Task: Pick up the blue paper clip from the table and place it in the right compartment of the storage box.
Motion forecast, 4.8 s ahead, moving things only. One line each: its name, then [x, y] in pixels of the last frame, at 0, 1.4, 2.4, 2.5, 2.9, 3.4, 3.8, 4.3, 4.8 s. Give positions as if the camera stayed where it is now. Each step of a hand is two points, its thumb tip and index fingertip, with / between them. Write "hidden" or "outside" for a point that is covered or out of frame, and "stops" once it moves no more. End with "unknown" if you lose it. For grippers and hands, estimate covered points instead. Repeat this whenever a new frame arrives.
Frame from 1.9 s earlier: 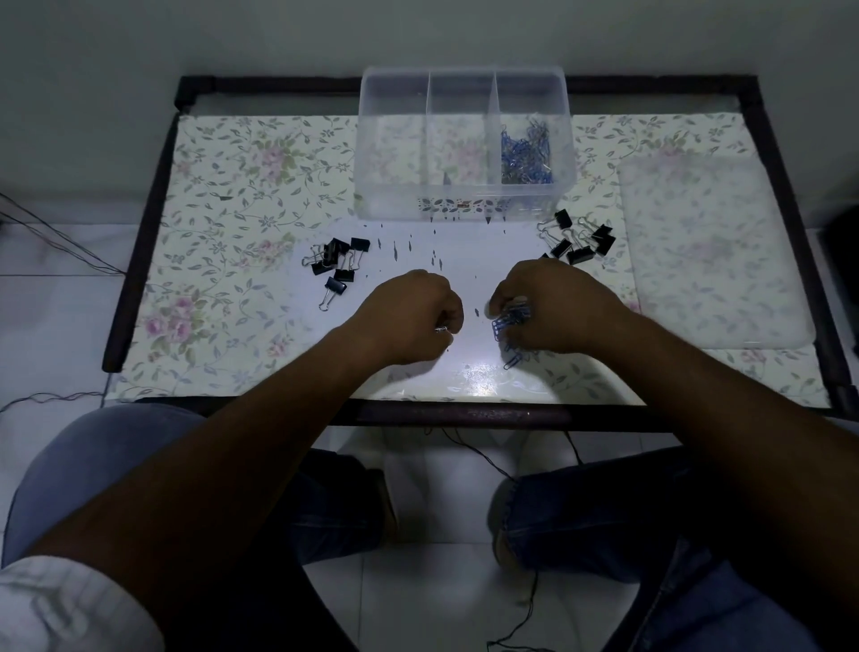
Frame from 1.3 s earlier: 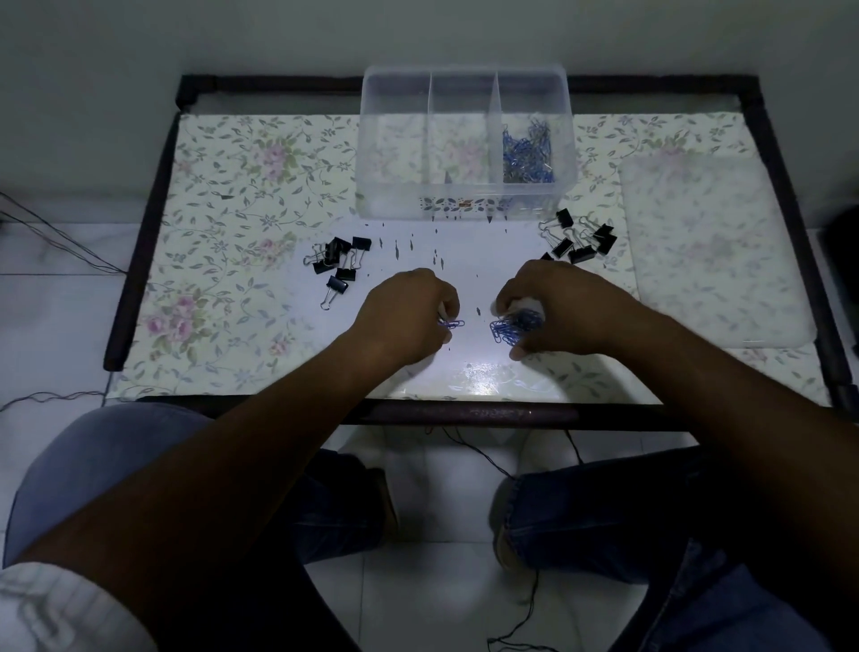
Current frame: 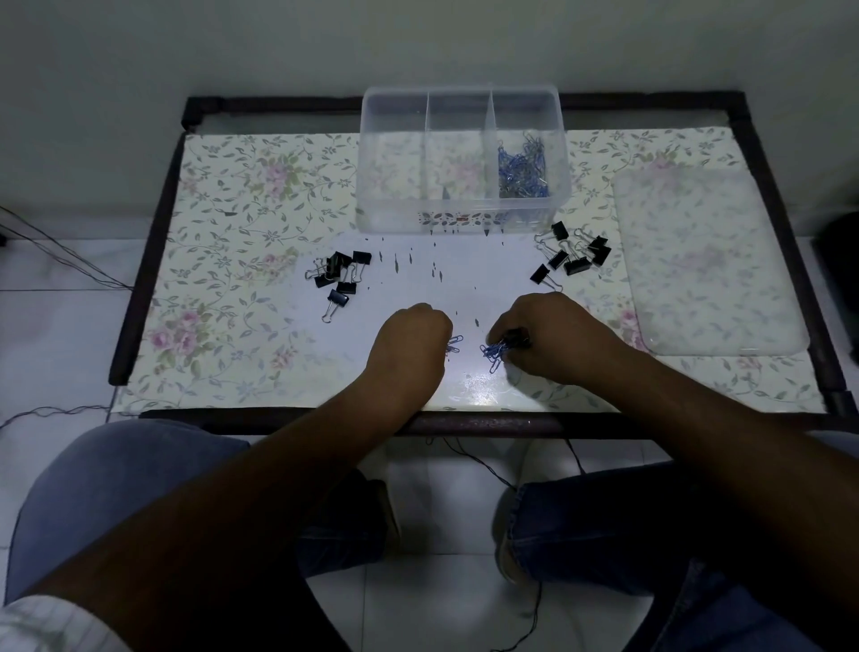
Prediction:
bunch of blue paper clips: [498, 351] [549, 142] hidden hidden hidden hidden hidden hidden hidden
bunch of blue paper clips: [454, 344] [531, 147] hidden hidden hidden hidden hidden hidden hidden
bunch of blue paper clips: hidden [496, 343] [496, 343] [493, 342] [486, 322] [474, 328] [481, 329] [497, 329] [494, 327]
left hand: [424, 347]/[437, 343] [522, 161]/[510, 148] [411, 369]/[402, 340] [424, 363]/[412, 334] [418, 371]/[432, 313] [474, 343]/[465, 316] [455, 325]/[456, 327] [457, 343]/[455, 327] [448, 340]/[442, 317]
right hand: [507, 351]/[487, 338] [549, 162]/[553, 150] [523, 382]/[540, 359] [504, 370]/[527, 348] [491, 365]/[492, 307] [478, 342]/[471, 323] [484, 337]/[487, 323] [500, 327]/[494, 310] [499, 348]/[483, 311]

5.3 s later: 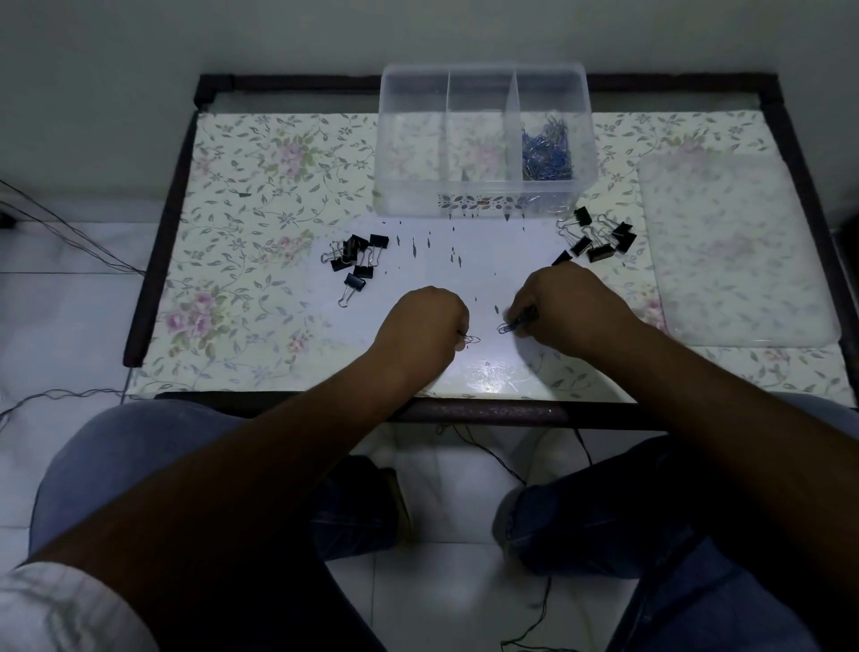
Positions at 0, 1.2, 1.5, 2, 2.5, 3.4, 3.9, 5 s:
bunch of blue paper clips: [468, 339] [444, 256] [422, 272] [417, 279] hidden hidden [453, 290] hidden
bunch of blue paper clips: [510, 325] [521, 307] hidden hidden hidden hidden [574, 271] hidden
left hand: [450, 335]/[456, 334] [447, 247]/[459, 235] [437, 237]/[422, 253] [431, 261]/[441, 254] [480, 294]/[464, 302] [457, 307]/[437, 319] [463, 266]/[476, 273] [495, 310]/[486, 314]
right hand: [520, 326]/[506, 316] [524, 318]/[524, 314] [524, 276]/[521, 270] [541, 221]/[554, 242] [540, 218]/[538, 246] [526, 344]/[550, 335] [558, 263]/[575, 257] [556, 224]/[550, 239]

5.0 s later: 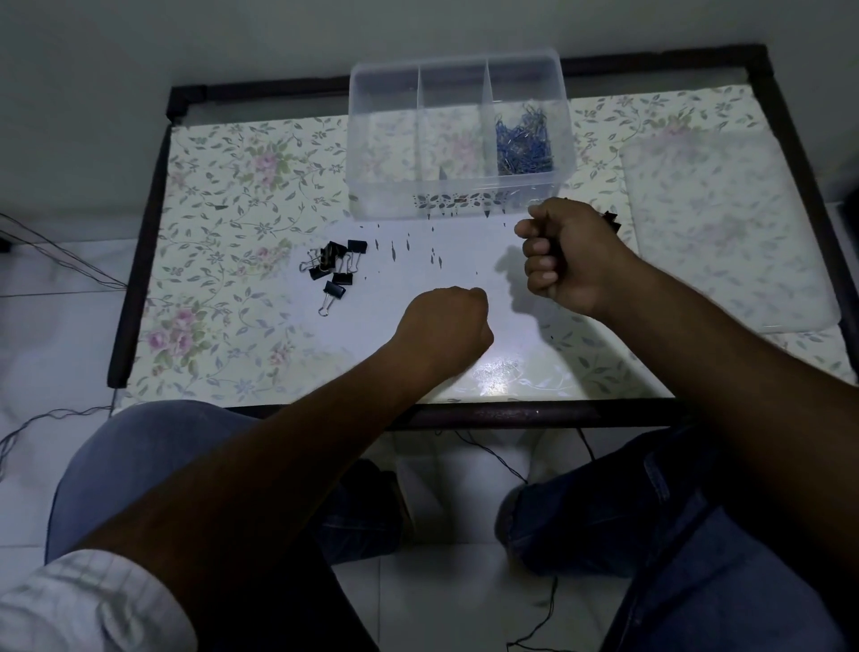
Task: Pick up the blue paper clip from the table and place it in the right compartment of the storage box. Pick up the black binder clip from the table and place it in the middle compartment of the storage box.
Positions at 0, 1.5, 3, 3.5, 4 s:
bunch of black binder clips: [334, 265] hidden [340, 258] [424, 277] [437, 296]
bunch of black binder clips: [611, 220] [611, 220] [561, 217] [498, 278] [494, 301]
left hand: [476, 311]/[467, 316] [476, 64]/[470, 66] [369, 277]/[328, 227] [421, 318]/[429, 278] [414, 299]/[407, 277]
right hand: [532, 220]/[525, 235] [604, 27]/[563, 78] [522, 256]/[567, 217] [492, 308]/[495, 263] [517, 301]/[500, 261]

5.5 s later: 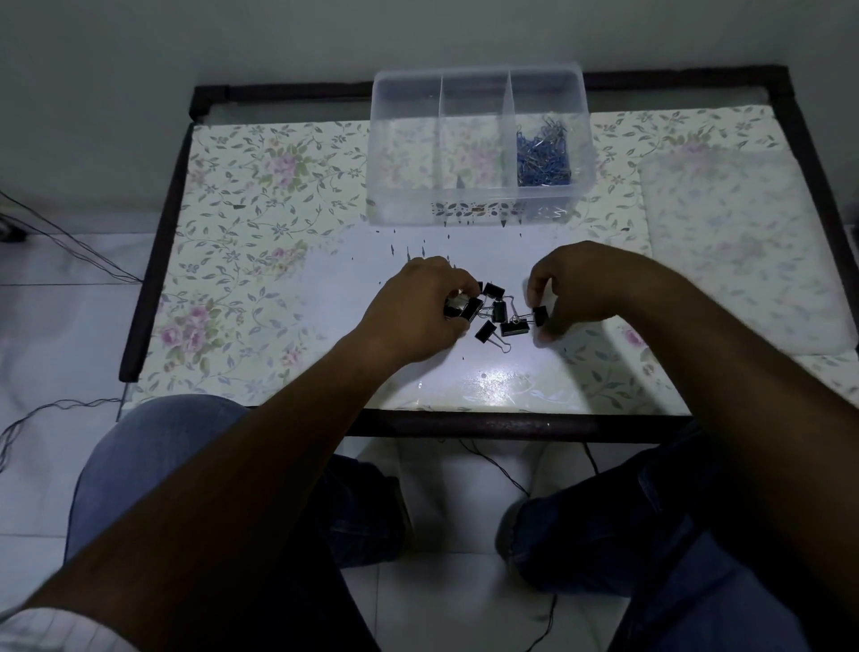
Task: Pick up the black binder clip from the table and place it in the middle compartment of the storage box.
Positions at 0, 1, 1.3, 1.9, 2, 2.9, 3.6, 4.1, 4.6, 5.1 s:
bunch of black binder clips: [463, 307] [454, 301] [452, 300] [452, 299] [449, 300] [458, 294] [459, 290] [440, 285] [449, 298] [447, 293]
bunch of black binder clips: [514, 316] [503, 301] [507, 297] [508, 303] [504, 288] [571, 221] [572, 226] [574, 224] [570, 225] [563, 233]
black binder clip: [487, 333] [487, 333] [487, 333] [487, 333] [487, 333] [487, 333] [486, 344] [436, 256] hidden hidden
left hand: [466, 323]/[476, 290] [448, 263]/[446, 258] [445, 262]/[445, 258] [441, 255]/[442, 255] [434, 249]/[437, 251] [451, 314]/[442, 306] [461, 344]/[484, 340] [446, 235]/[441, 246] [466, 310]/[427, 309] [453, 293]/[430, 315]
right hand: [541, 348]/[538, 314] [493, 319]/[494, 292] [497, 324]/[500, 300] [502, 322]/[515, 305] [496, 292]/[520, 293] [561, 169]/[560, 205] [579, 165]/[549, 204] [581, 159]/[550, 203] [579, 157]/[549, 207] [574, 193]/[548, 204]

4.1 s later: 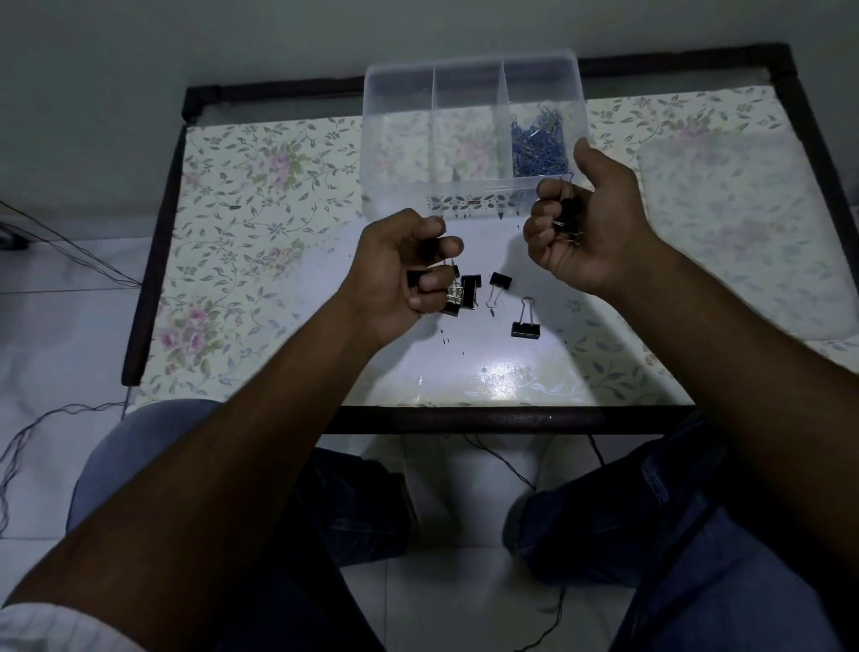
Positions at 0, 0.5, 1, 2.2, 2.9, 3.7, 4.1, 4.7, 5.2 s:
bunch of black binder clips: [436, 280] [447, 293] [444, 287] [461, 155] stops
bunch of black binder clips: [570, 214] [567, 214] [560, 223] [497, 113] [483, 132] stops
black binder clip: [499, 281] [499, 281] [499, 281] [499, 281] [499, 281] [510, 261] hidden hidden hidden
black binder clip: [471, 281] [471, 281] [471, 281] [471, 281] [471, 281] [471, 281] [471, 281] [501, 274] [500, 294]
black binder clip: [450, 272] [450, 272] [450, 272] [450, 272] [450, 272] [453, 268] [449, 270] [434, 279] [427, 245]
black binder clip: hidden hidden hidden [439, 289] [439, 289] [433, 262] [405, 226] [412, 243] [418, 257]
left hand: [440, 228]/[436, 240] [464, 304]/[425, 305] [450, 288]/[427, 310] [444, 84]/[463, 74] [426, 285]/[433, 267] [446, 276]/[443, 263] [411, 199]/[421, 217] [432, 279]/[432, 267] [440, 227]/[433, 245]
right hand: [576, 147]/[545, 193] [574, 145]/[544, 197] [570, 182]/[544, 194] [509, 49]/[476, 72] [525, 283]/[508, 259] [524, 272]/[516, 259] [509, 167]/[492, 189] [498, 299]/[487, 275] [498, 273]/[517, 266]

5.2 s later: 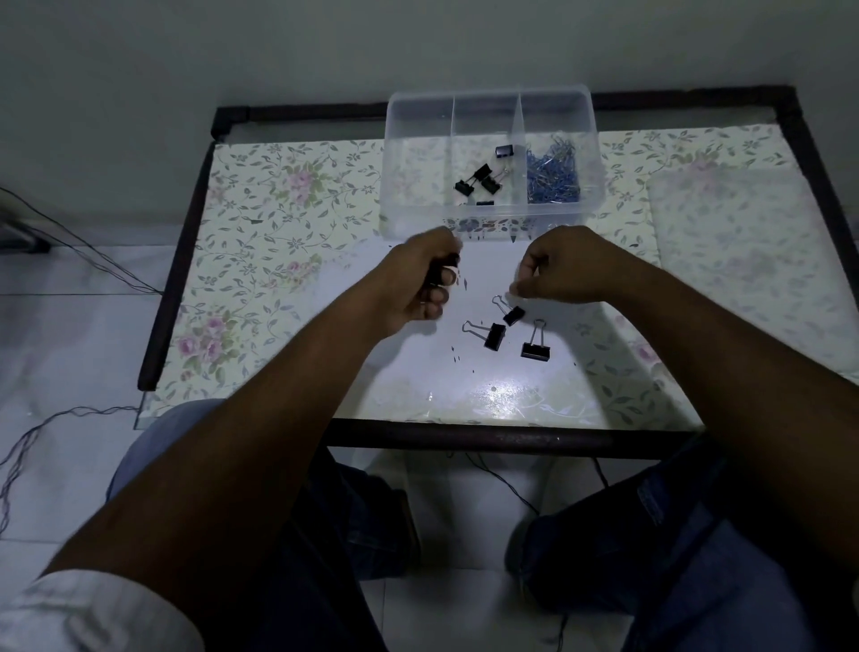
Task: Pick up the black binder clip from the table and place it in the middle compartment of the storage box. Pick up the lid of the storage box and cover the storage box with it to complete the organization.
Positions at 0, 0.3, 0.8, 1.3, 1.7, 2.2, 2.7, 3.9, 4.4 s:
clear plastic storage box: [493, 163] [493, 163] [493, 163] [493, 163] [493, 163] [493, 163] [493, 163] [488, 163] [497, 209]
black binder clip: [536, 350] [536, 350] [536, 350] [536, 350] [536, 351] [544, 291] [541, 156] hidden hidden
black binder clip: [493, 336] [493, 336] [493, 336] [493, 336] [483, 334] [434, 228] [470, 150] hidden hidden
black binder clip: [511, 315] [505, 310] [511, 303] [598, 225] hidden hidden hidden hidden hidden
black binder clip: [444, 266] [425, 233] [416, 235] hidden hidden hidden hidden hidden hidden
black binder clip: [434, 277] [431, 256] [423, 246] [425, 247] [427, 248] [429, 249] hidden hidden hidden
left hand: [456, 249]/[449, 266] [427, 222]/[434, 244] [421, 215]/[433, 222] [491, 279]/[485, 289] [486, 352]/[492, 315] [425, 215]/[456, 226] [460, 130]/[474, 116] [399, 197]/[400, 189] [401, 253]/[395, 239]
right hand: [510, 295]/[528, 289] [502, 324]/[526, 309] [508, 306]/[535, 303] [574, 188]/[580, 216] [522, 324]/[581, 334] [526, 268]/[537, 287] [540, 137]/[533, 133] [588, 180]/[580, 181] [599, 241]/[605, 228]

